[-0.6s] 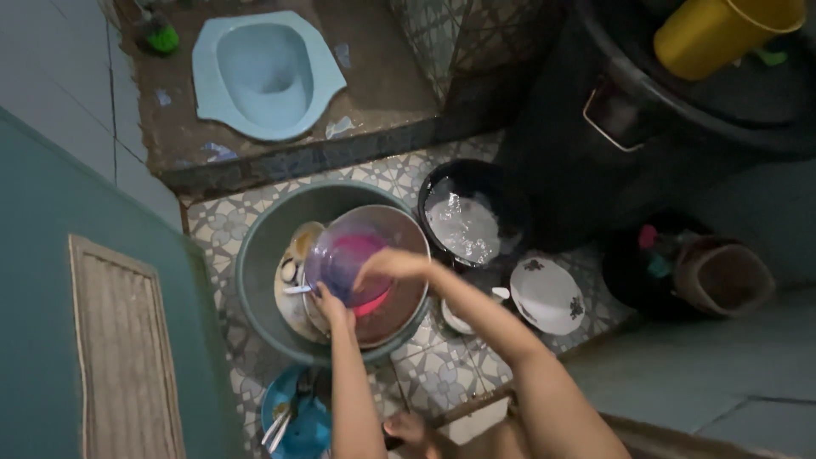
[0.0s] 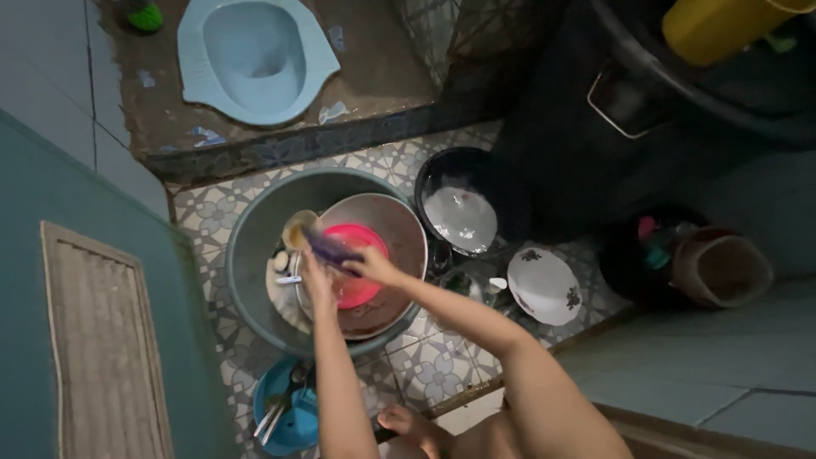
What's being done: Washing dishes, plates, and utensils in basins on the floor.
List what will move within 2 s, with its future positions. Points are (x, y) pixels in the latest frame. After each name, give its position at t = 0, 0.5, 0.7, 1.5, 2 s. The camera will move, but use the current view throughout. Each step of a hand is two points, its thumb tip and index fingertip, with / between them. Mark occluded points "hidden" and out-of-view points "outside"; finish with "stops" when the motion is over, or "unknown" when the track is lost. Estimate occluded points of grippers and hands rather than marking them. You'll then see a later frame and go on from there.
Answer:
translucent blue plastic plate: (331, 250) (408, 168) (452, 167) (448, 219) (453, 219)
left hand: (305, 252)/(312, 246) (331, 250)/(323, 236) (334, 254)/(329, 241) (346, 277)/(342, 264) (342, 285)/(335, 272)
right hand: (347, 266)/(343, 258) (420, 188)/(420, 181) (453, 185)/(455, 178) (441, 236)/(442, 230) (445, 246)/(443, 250)

